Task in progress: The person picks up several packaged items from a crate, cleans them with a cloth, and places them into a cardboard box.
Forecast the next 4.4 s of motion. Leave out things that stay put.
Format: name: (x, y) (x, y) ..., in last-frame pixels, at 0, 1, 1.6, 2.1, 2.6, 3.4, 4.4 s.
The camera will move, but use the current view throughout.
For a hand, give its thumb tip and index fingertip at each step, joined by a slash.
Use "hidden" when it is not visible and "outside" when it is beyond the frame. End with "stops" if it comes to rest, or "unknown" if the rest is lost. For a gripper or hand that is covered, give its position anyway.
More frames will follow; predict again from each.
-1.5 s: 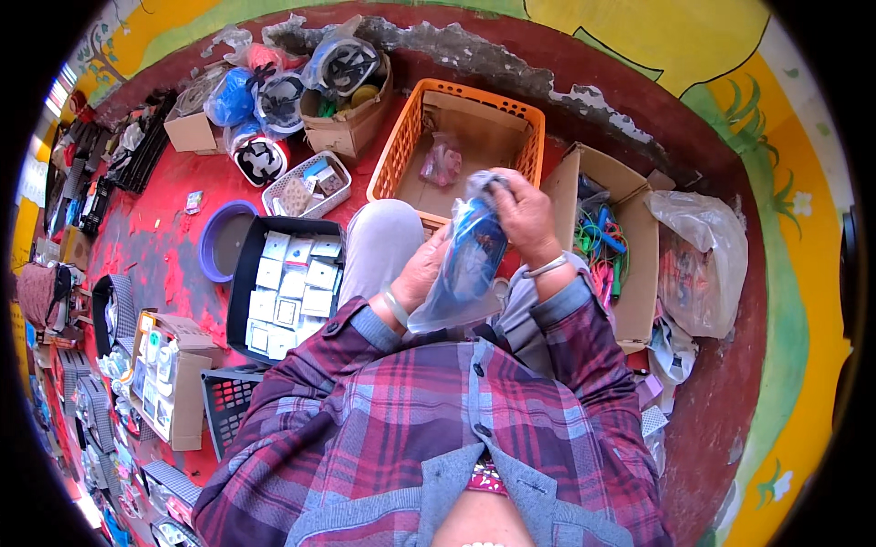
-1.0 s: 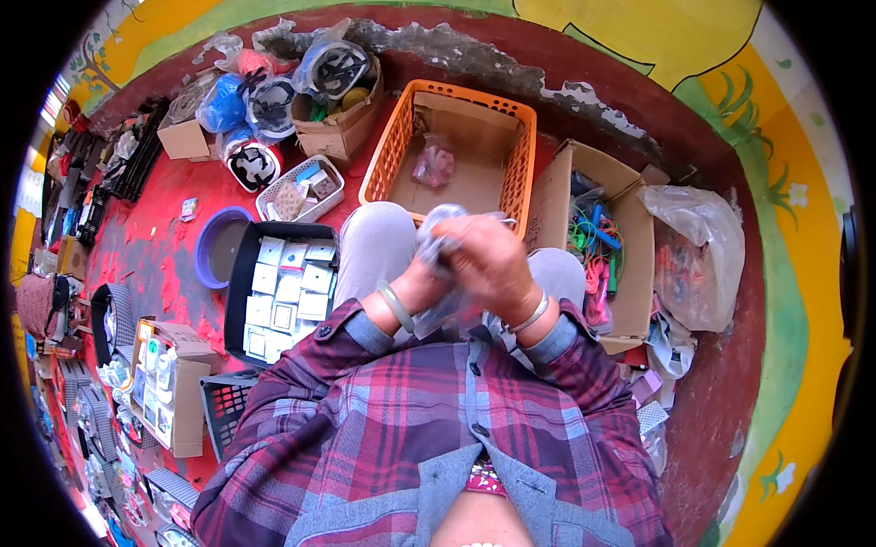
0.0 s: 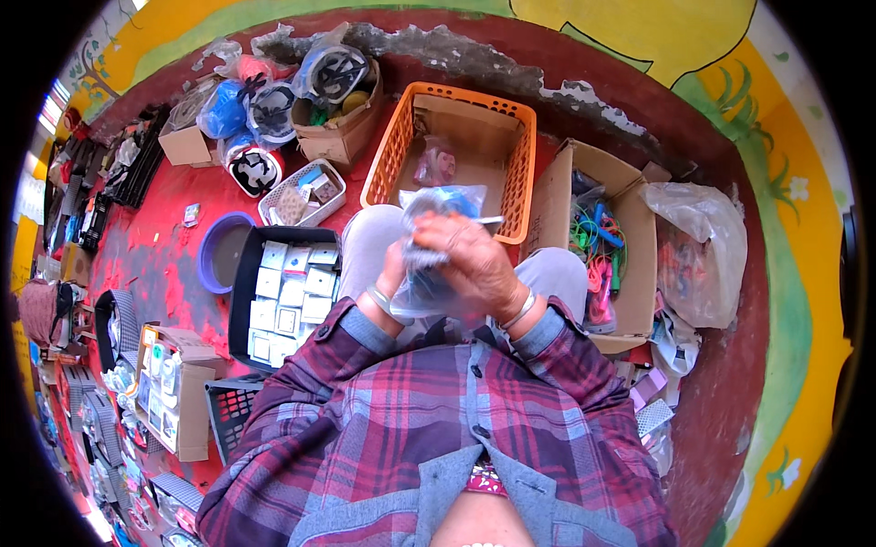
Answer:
clear zip bag with coiled blue cable: (438, 253) (419, 247) (451, 267) (433, 303) (450, 291) (460, 248) (469, 250)
grey cleaning cloth: (427, 235) (482, 243) (570, 204) (460, 254) (493, 242) (579, 217) (563, 215)
left hand: (410, 229)/(440, 221) (411, 217)/(448, 207) (436, 236)/(457, 236) (457, 298)/(478, 263) (438, 240)/(477, 235) (450, 259)/(462, 228) (460, 232)/(477, 225)
right hand: (440, 261)/(422, 236) (518, 230)/(508, 206) (583, 161)/(573, 149) (462, 286)/(458, 218) (491, 235)/(493, 226) (601, 193)/(571, 172) (607, 189)/(570, 174)

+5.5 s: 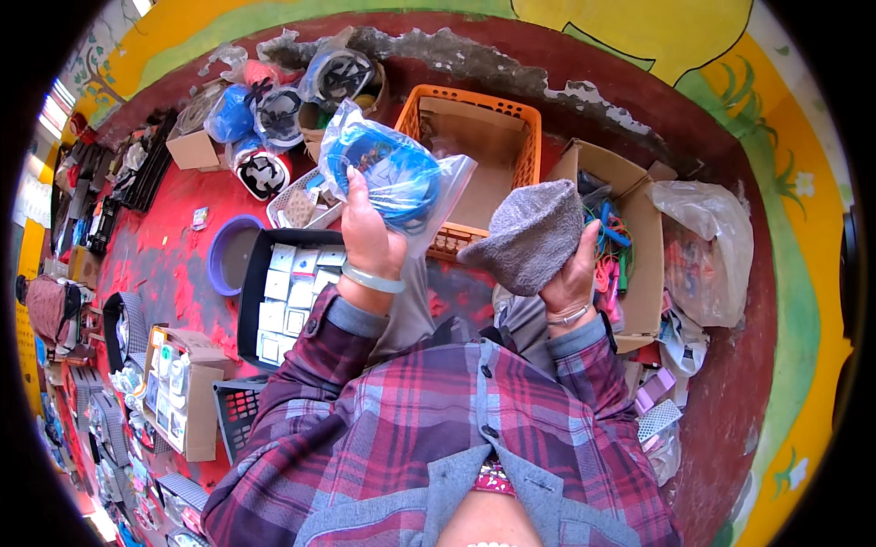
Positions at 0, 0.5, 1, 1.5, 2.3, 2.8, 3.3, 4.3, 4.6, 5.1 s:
clear zip bag with coiled blue cable: (393, 175) (442, 185) (443, 187) (469, 203) (474, 271) (480, 264) (451, 228) (464, 249) (449, 239) (360, 251)
grey cleaning cloth: (531, 235) (510, 221) (514, 222) (530, 198) (498, 203) (495, 207) (616, 202) (501, 208) (498, 213) (550, 204)
left hand: (349, 171)/(368, 152) (426, 214)/(432, 182) (429, 210)/(430, 180) (458, 231)/(457, 192) (486, 235)/(485, 226) (468, 215)/(481, 225) (394, 174)/(420, 180) (462, 211)/(470, 221) (407, 181)/(423, 196) (350, 169)/(363, 176)
right hand: (598, 219)/(545, 195) (545, 203)/(509, 185) (549, 205)/(510, 183) (526, 200)/(529, 178) (495, 221)/(499, 202) (504, 224)/(509, 206) (665, 186)/(632, 161) (493, 229)/(495, 197) (500, 230)/(504, 209) (591, 222)/(575, 188)

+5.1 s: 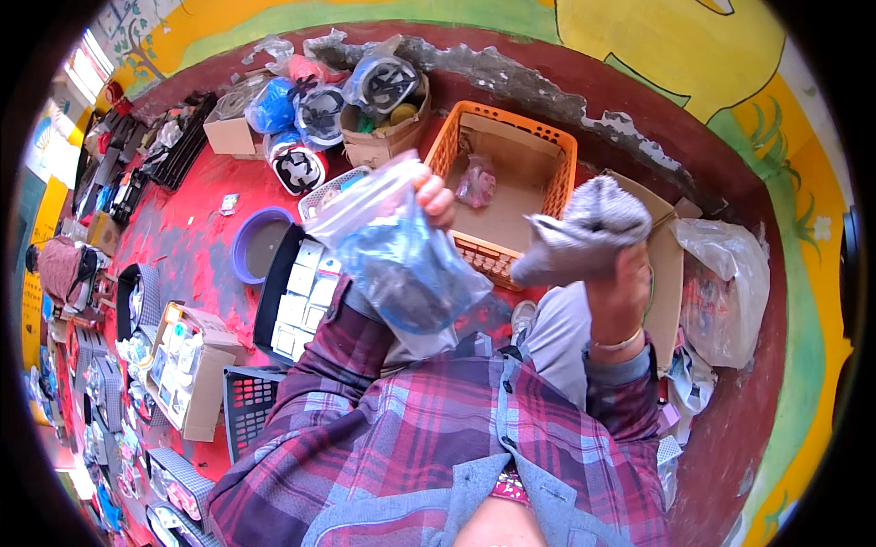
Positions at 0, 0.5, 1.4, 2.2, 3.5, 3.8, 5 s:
clear zip bag with coiled blue cable: (400, 257) (451, 341) (459, 307) (484, 284) (488, 289) (473, 272) (473, 269)
grey cleaning cloth: (586, 232) (439, 250) (564, 237) (532, 214) (538, 268) (597, 227) (559, 231)
left hand: (398, 176)/(410, 185) (488, 218)/(519, 227) (507, 250)/(530, 252) (480, 231)/(518, 228) (489, 293)/(515, 248) (461, 236)/(485, 230) (441, 221)/(480, 218)
right hand: (621, 253)/(610, 219) (445, 290)/(432, 258) (603, 216)/(572, 202) (511, 218)/(525, 225) (559, 200)/(543, 205) (621, 213)/(596, 200) (573, 231)/(561, 216)

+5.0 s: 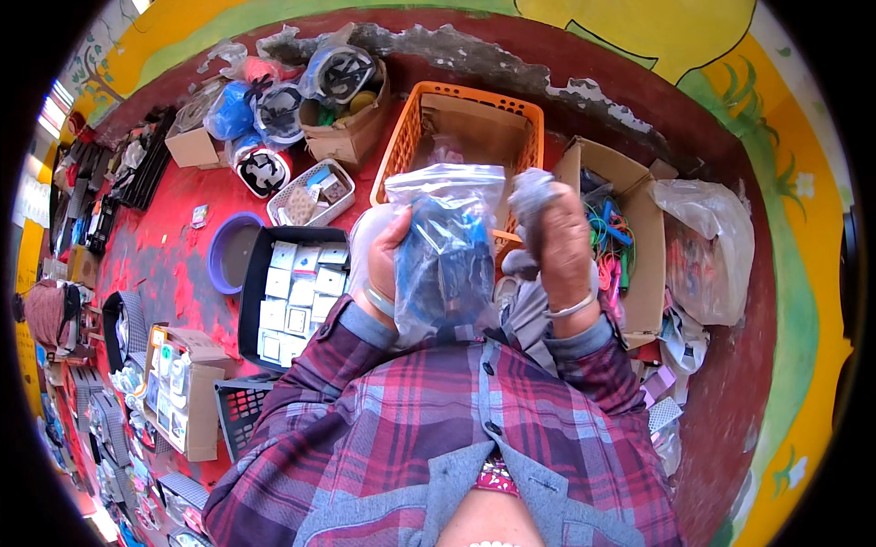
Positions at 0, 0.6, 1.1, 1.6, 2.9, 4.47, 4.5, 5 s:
clear zip bag with coiled blue cable: (445, 253) (448, 249) (442, 195) (405, 211) (470, 270) (465, 297) (463, 315) (476, 268)
grey cleaning cloth: (531, 205) (558, 200) (420, 229) (477, 234) (535, 237) (489, 209) (471, 219) (521, 209)
left hand: (406, 208)/(447, 200) (415, 203)/(451, 195) (400, 195)/(435, 188) (358, 179)/(399, 160) (466, 244)/(485, 224) (481, 251)/(501, 209) (482, 260)/(504, 225) (463, 271)/(498, 213)
right hand: (546, 204)/(532, 189) (588, 165)/(565, 159) (426, 267)/(425, 227) (500, 258)/(495, 240) (525, 206)/(499, 193) (492, 248)/(495, 216) (485, 245)/(487, 215) (534, 193)/(522, 194)

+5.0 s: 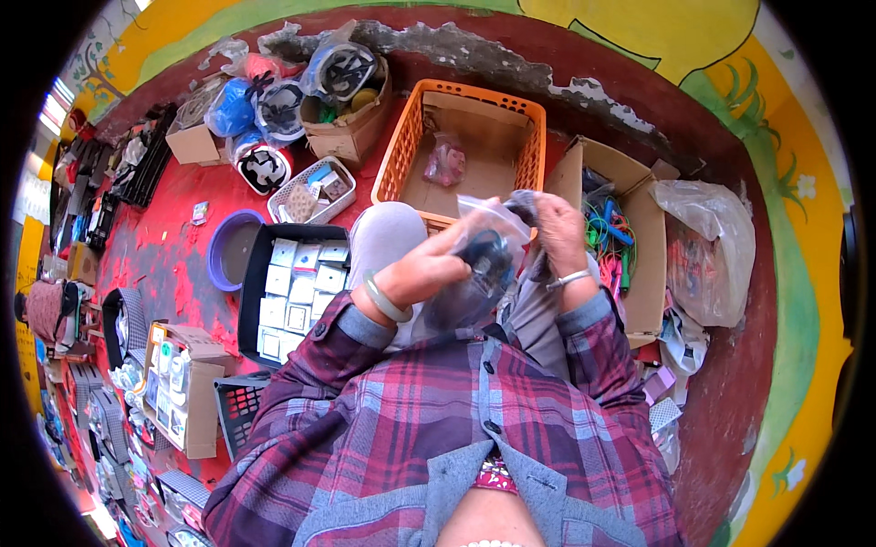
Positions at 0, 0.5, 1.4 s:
clear zip bag with coiled blue cable: (476, 267) (496, 262) (436, 205)
grey cleaning cloth: (521, 208) (491, 197) (434, 255)
left hand: (464, 271)/(499, 212) (479, 287)/(513, 232) (390, 174)/(432, 163)
right hand: (535, 192)/(523, 192) (504, 192)/(503, 185) (445, 304)/(420, 288)

